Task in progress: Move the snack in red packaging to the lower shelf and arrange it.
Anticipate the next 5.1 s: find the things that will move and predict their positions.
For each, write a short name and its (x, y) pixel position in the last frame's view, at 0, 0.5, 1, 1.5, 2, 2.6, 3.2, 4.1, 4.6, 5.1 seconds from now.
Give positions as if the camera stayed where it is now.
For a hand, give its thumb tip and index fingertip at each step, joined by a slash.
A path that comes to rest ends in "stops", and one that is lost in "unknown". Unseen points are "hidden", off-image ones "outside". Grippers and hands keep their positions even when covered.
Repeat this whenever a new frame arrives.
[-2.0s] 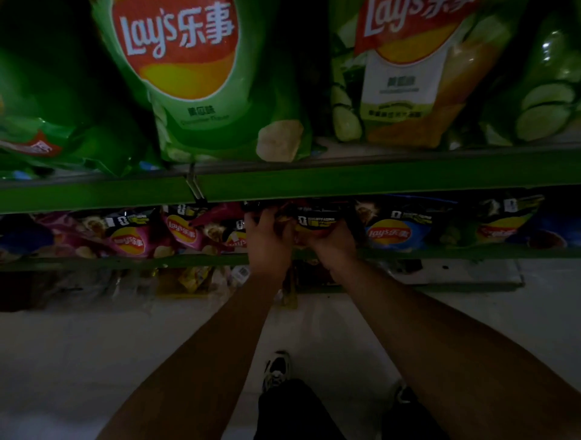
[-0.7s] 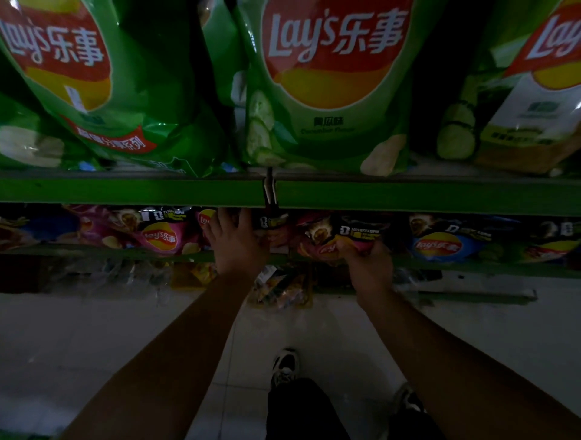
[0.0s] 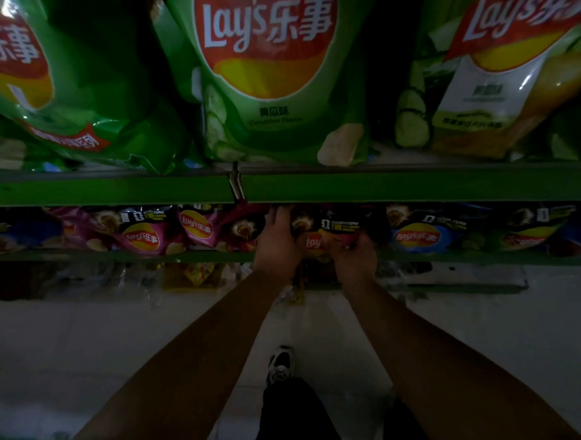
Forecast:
small pink Lay's bag with black top: (325, 236) (303, 256) (291, 270) (304, 267) (328, 222) (339, 207) hidden hidden (335, 219) (335, 219)
small pink Lay's bag with black top: hidden (325, 219) (319, 216) (376, 279) (399, 276) (363, 265) (312, 242) (258, 231) stops
small crumpled pink Lay's bag: (198, 225) (198, 225) (198, 225) (198, 225) (198, 225) (198, 225) (198, 225) (190, 228) (191, 220) (232, 241)
left hand: (307, 229)/(289, 201) (280, 259)/(272, 238) (255, 276)/(261, 256) (285, 258)/(273, 234) (321, 192)/(304, 177) (321, 205)/(311, 203) (243, 247)/(242, 228) (177, 212)/(172, 207) (201, 225)/(184, 225) (304, 231)/(301, 229)
right hand: (323, 235)/(343, 225) (323, 253)/(319, 241) (334, 234)/(355, 211) (398, 275)/(416, 260) (438, 270)/(444, 261) (392, 261)/(396, 247) (336, 204)/(342, 203) (294, 203)/(290, 201) (380, 247)/(376, 242) (528, 272)/(524, 262)

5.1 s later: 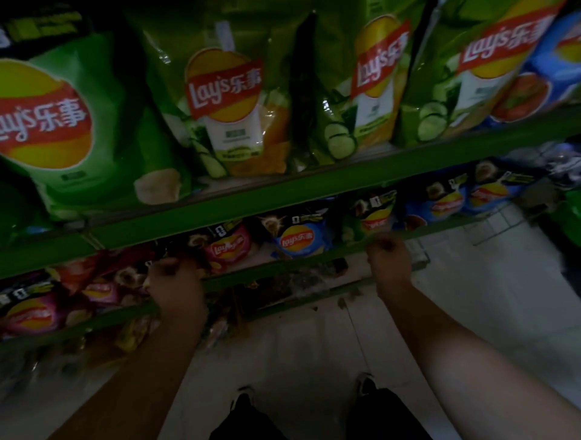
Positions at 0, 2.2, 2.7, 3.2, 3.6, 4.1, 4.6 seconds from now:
green Lay's bag with black top: (372, 216) (469, 210) (391, 199) (375, 193) (395, 156) (325, 225) (315, 235)
blue Lay's bag with black top: (545, 73) (545, 73) (545, 52) (552, 54) outside (393, 229) (352, 224)
left hand: (183, 263)/(178, 261) (489, 253)/(400, 176) (424, 220)/(329, 166) (405, 212)/(315, 158) (428, 177)/(343, 125) (335, 243)/(300, 192) (336, 249)/(283, 214)
right hand: (372, 247)/(369, 240) (512, 211)/(507, 207) outside outside outside (406, 225)/(417, 203) (352, 216)/(389, 202)

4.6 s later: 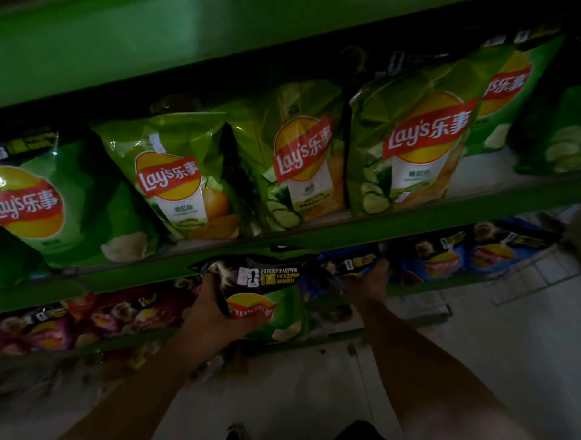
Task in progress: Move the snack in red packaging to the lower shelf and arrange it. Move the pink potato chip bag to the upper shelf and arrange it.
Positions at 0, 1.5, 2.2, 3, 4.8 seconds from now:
green Lay's bag with black top: (257, 301) (556, 118) (536, 116) hidden hidden
left hand: (268, 320)/(238, 274) (407, 168)/(393, 90) (389, 163)/(381, 97) unknown
right hand: (335, 269)/(378, 256) outside (560, 97)/outside unknown

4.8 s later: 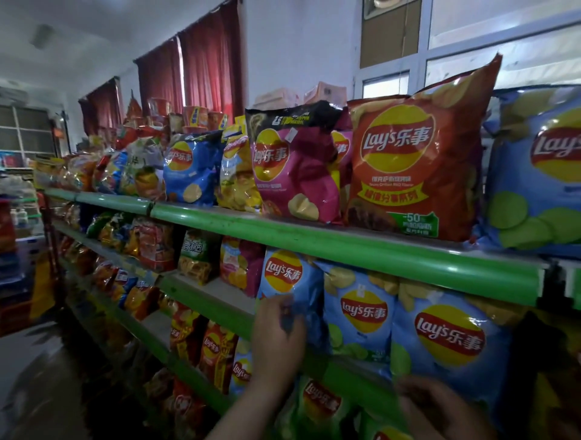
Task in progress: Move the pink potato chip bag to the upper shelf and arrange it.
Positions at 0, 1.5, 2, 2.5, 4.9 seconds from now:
large red Lay's bag: (413, 159) (401, 161) hidden hidden (217, 267)
large pink Lay's bag with black top: (295, 165) (292, 164) (302, 166) (311, 168) (311, 168)
left hand: (302, 309)/(296, 294) (284, 160)/(265, 147) unknown
right hand: (401, 408)/(395, 389) (378, 169)/(442, 136) unknown

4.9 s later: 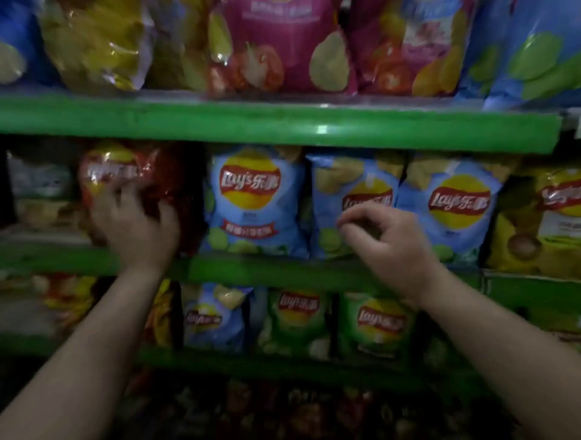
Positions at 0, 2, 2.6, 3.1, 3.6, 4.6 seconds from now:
large red Lay's bag: (132, 195) (121, 172) stops

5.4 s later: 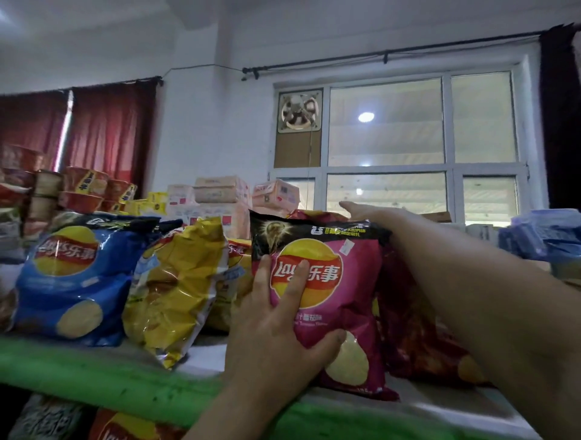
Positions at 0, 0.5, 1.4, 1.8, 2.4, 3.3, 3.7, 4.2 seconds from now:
pink Lay's bag with blue ribbon label: (318, 216) (327, 197) (532, 345) (534, 296) (504, 250) (503, 310) (485, 313) (502, 317)
left hand: (347, 338)/(303, 259) (346, 336)/(304, 259) (345, 334)/(303, 259) (358, 340)/(311, 253) (525, 278)/(462, 245) (511, 322)/(412, 261) (478, 351)/(424, 280) (482, 364)/(444, 286)
right hand: (335, 232)/(339, 205) (362, 196)/(359, 197) outside outside (535, 371)/(577, 357) (528, 307)/(578, 285) (509, 310)/(544, 284) (551, 327)/(570, 303)

